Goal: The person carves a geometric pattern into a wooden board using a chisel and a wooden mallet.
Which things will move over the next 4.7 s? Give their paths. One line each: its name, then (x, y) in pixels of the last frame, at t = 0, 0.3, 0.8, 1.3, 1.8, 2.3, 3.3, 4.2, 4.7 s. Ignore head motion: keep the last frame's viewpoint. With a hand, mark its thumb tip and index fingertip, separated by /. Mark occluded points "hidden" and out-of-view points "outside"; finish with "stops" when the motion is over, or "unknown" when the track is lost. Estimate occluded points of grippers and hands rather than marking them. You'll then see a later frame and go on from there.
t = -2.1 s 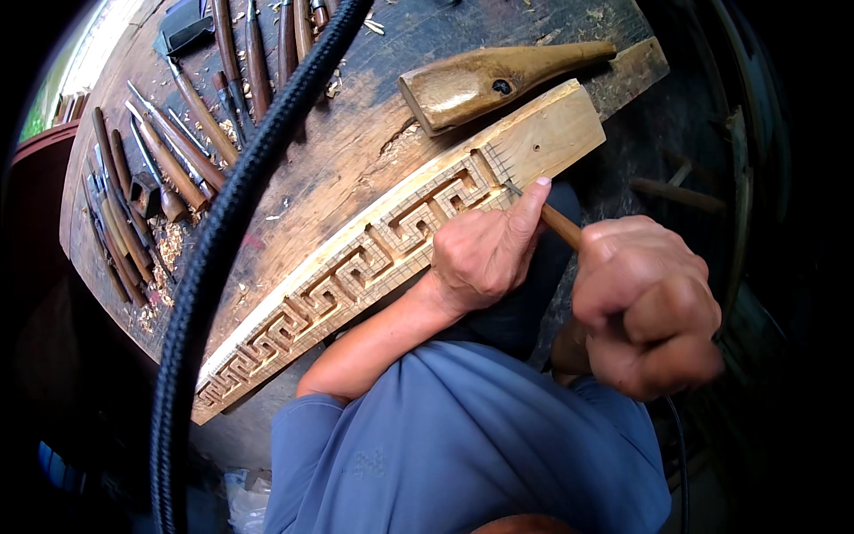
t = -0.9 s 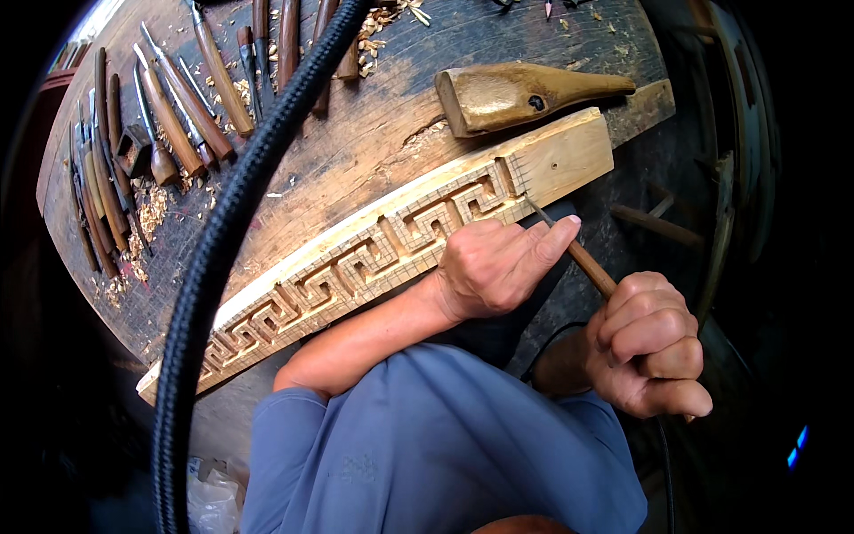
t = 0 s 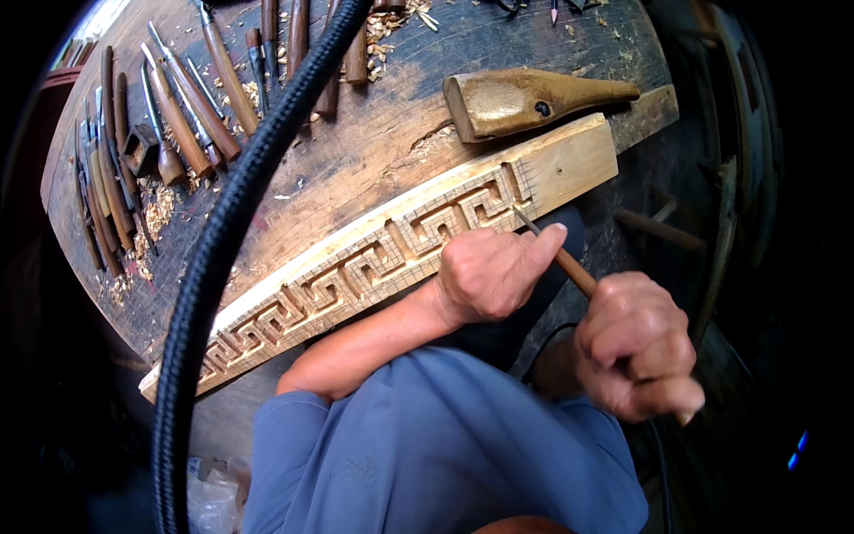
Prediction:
narrow chisel with a long wooden handle: (594, 291) (597, 304) (590, 269) (602, 283) (583, 297) (613, 290) (592, 284) (559, 301) (592, 307)
left hand: (534, 246)/(556, 226) (530, 256)/(558, 234) (519, 254)/(546, 229) (541, 254)/(569, 222) (515, 261)/(542, 239) (553, 257)/(581, 219) (532, 255)/(556, 213) (518, 264)/(525, 238) (535, 259)/(558, 232)
right hand: (690, 427)/(625, 366) (698, 422)/(632, 377) (727, 315)/(646, 320) (707, 401)/(633, 345) (689, 422)/(613, 363) (714, 380)/(646, 354) (671, 443)/(622, 350) (603, 473)/(586, 376) (653, 470)/(620, 375)

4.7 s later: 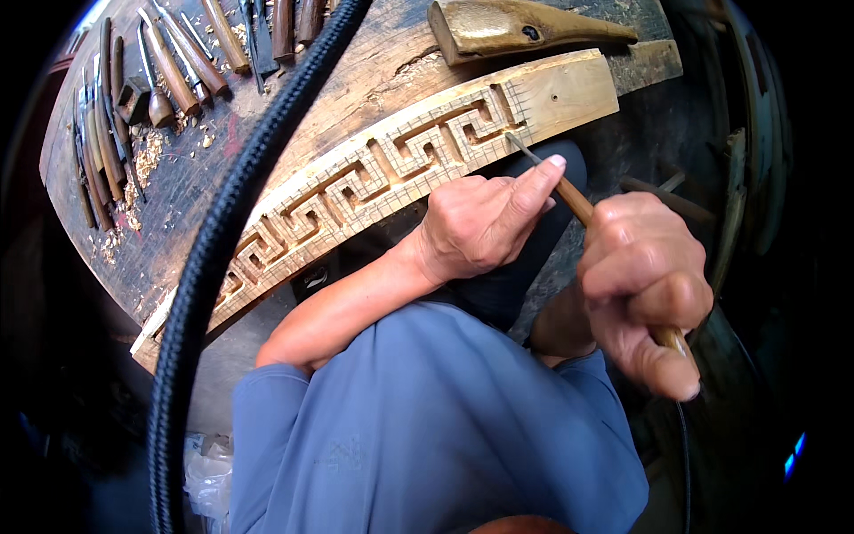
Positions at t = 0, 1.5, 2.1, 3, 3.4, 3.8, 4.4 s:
narrow chisel with a long wooden handle: (596, 224) (445, 302) (424, 295) (470, 322) (470, 211) (103, 45) (97, 65)
left hand: (531, 193)/(552, 154) (466, 231)/(459, 200) (449, 222)/(443, 194) (442, 225)/(459, 208) (378, 188)/(337, 164) (401, 183)/(391, 171) (407, 210)/(399, 191)
right hand: (692, 413)/(637, 298) (368, 477)/(411, 385) (334, 457)/(382, 369) (421, 497)/(449, 408) (656, 465)/(503, 134) unknown

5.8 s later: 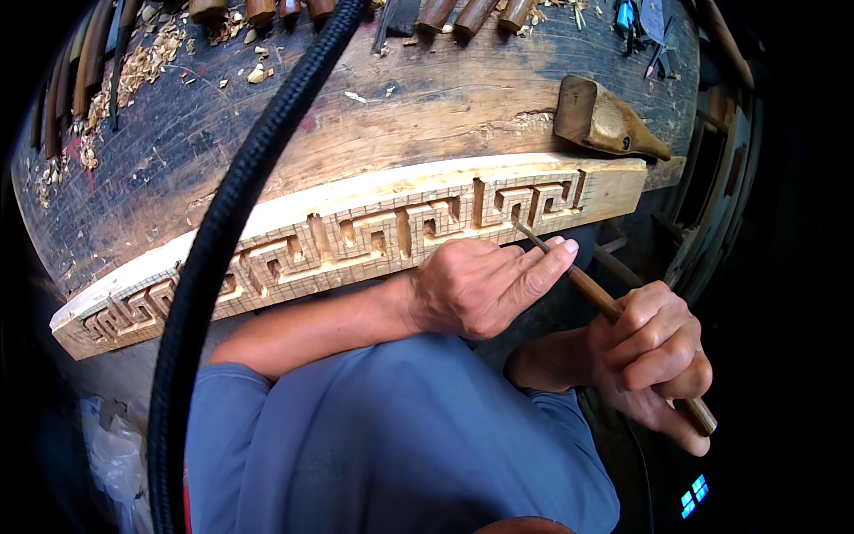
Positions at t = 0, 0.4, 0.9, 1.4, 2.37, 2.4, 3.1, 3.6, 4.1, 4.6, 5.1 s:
narrow chisel with a long wooden handle: (614, 311) (616, 309) (632, 279) (610, 305) (599, 325) (599, 326) (589, 321) (581, 323) (585, 327) (580, 332) (576, 351)
left hand: (540, 270)/(569, 241) (530, 267)/(574, 235) (534, 263)/(564, 221) (533, 266)/(561, 230) (536, 274)/(557, 249) (536, 275)/(558, 250) (528, 272)/(550, 247) (522, 270)/(542, 249) (535, 270)/(548, 248) (524, 269)/(549, 245) (508, 272)/(537, 265)
right hand: (702, 457)/(653, 388) (700, 464)/(657, 383) (748, 424)/(687, 343) (683, 479)/(648, 378) (640, 503)/(616, 400) (641, 504)/(616, 400) (640, 496)/(608, 391) (644, 485)/(601, 390) (622, 495)/(597, 395) (607, 505)/(591, 399) (620, 502)/(582, 409)

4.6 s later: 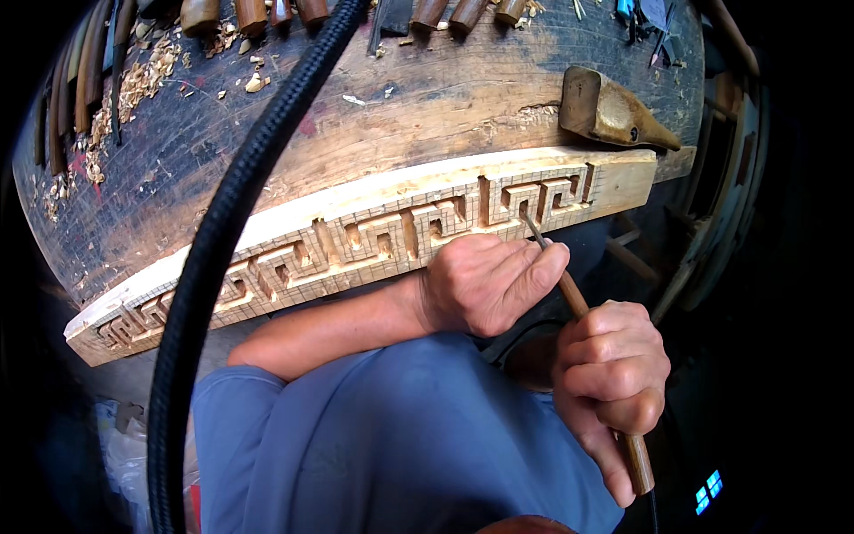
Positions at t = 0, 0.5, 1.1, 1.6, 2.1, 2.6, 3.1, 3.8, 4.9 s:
narrow chisel with a long wooden handle: (591, 331) (587, 350) (567, 357) (581, 342) (585, 334) (579, 347) (586, 334) (591, 337) (582, 376)
left hand: (535, 267)/(559, 243) (519, 270)/(548, 263) (527, 285)/(559, 267) (527, 272)/(560, 254) (529, 274)/(557, 257) (535, 284)/(561, 264) (537, 277)/(560, 253) (542, 281)/(560, 255) (527, 291)/(554, 289)
right hand: (615, 508)/(601, 400) (629, 505)/(592, 411) (578, 527)/(554, 433) (611, 521)/(577, 421) (640, 483)/(594, 406) (614, 518)/(584, 422) (627, 503)/(593, 408) (626, 479)/(596, 415) (607, 502)/(578, 422)

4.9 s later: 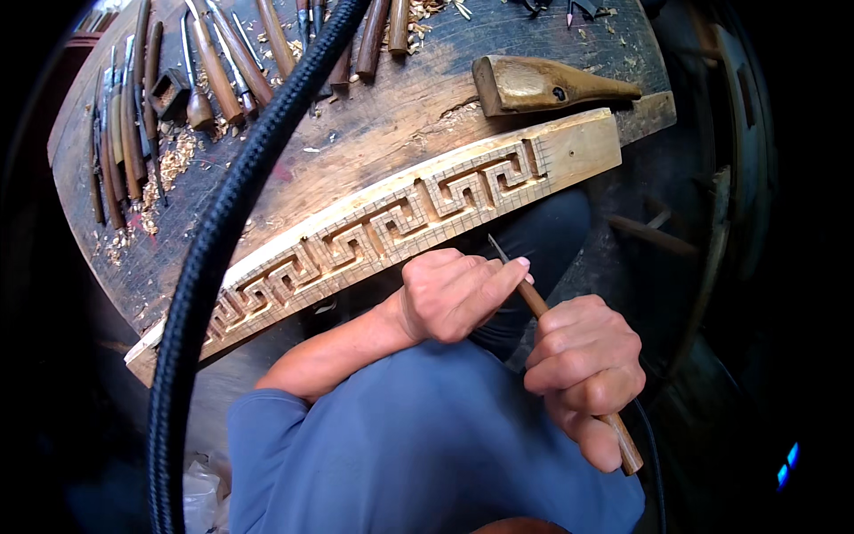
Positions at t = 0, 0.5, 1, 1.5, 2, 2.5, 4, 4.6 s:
narrow chisel with a long wooden handle: (560, 340) (538, 341) (518, 342) (506, 303) (494, 293) (470, 301) (463, 310) (536, 330)
left hand: (506, 274)/(521, 262) (491, 276)/(504, 258) (472, 276)/(488, 253) (457, 265)/(469, 226) (452, 268)/(453, 223) (457, 274)/(454, 232) (467, 272)/(449, 235) (494, 284)/(515, 250)
right hand: (604, 482)/(564, 391) (541, 473)/(534, 383) (513, 477)/(503, 378) (562, 445)/(517, 345) (525, 427)/(488, 333) (450, 423)/(470, 351) (431, 449)/(456, 365) (537, 460)/(527, 377)

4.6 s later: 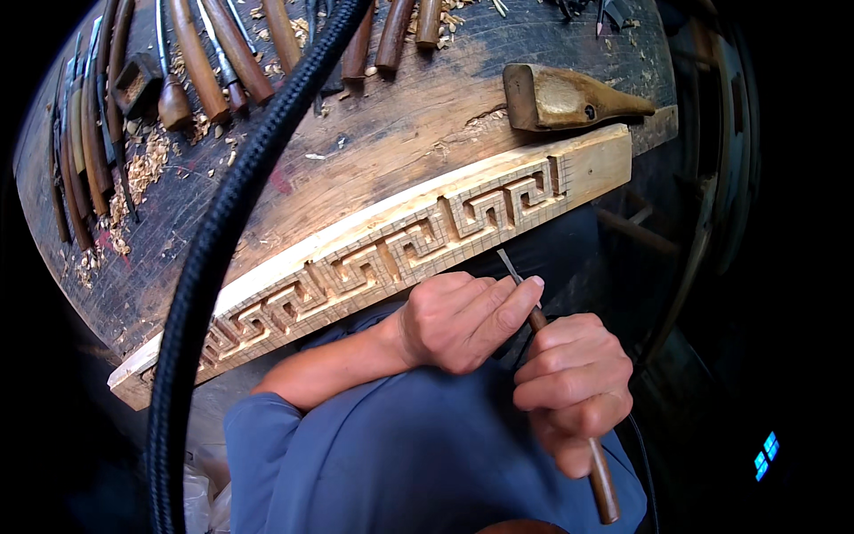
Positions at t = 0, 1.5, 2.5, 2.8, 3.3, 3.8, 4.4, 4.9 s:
narrow chisel with a long wooden handle: (560, 363) (528, 343) (528, 348) (532, 341) (531, 350) (539, 349) (586, 353) (597, 316)
left hand: (510, 305)/(537, 277) (509, 283)/(513, 252) (516, 288)/(517, 260) (514, 275)/(511, 256) (512, 289)/(518, 262) (512, 283)/(519, 257) (531, 281)/(554, 262) (525, 270)/(545, 246)
right hand: (572, 488)/(551, 406) (520, 444)/(510, 374) (513, 452)/(510, 385) (524, 438)/(519, 371) (516, 449)/(511, 383) (548, 407)/(528, 368) (639, 470)/(588, 407) (682, 385)/(606, 361)

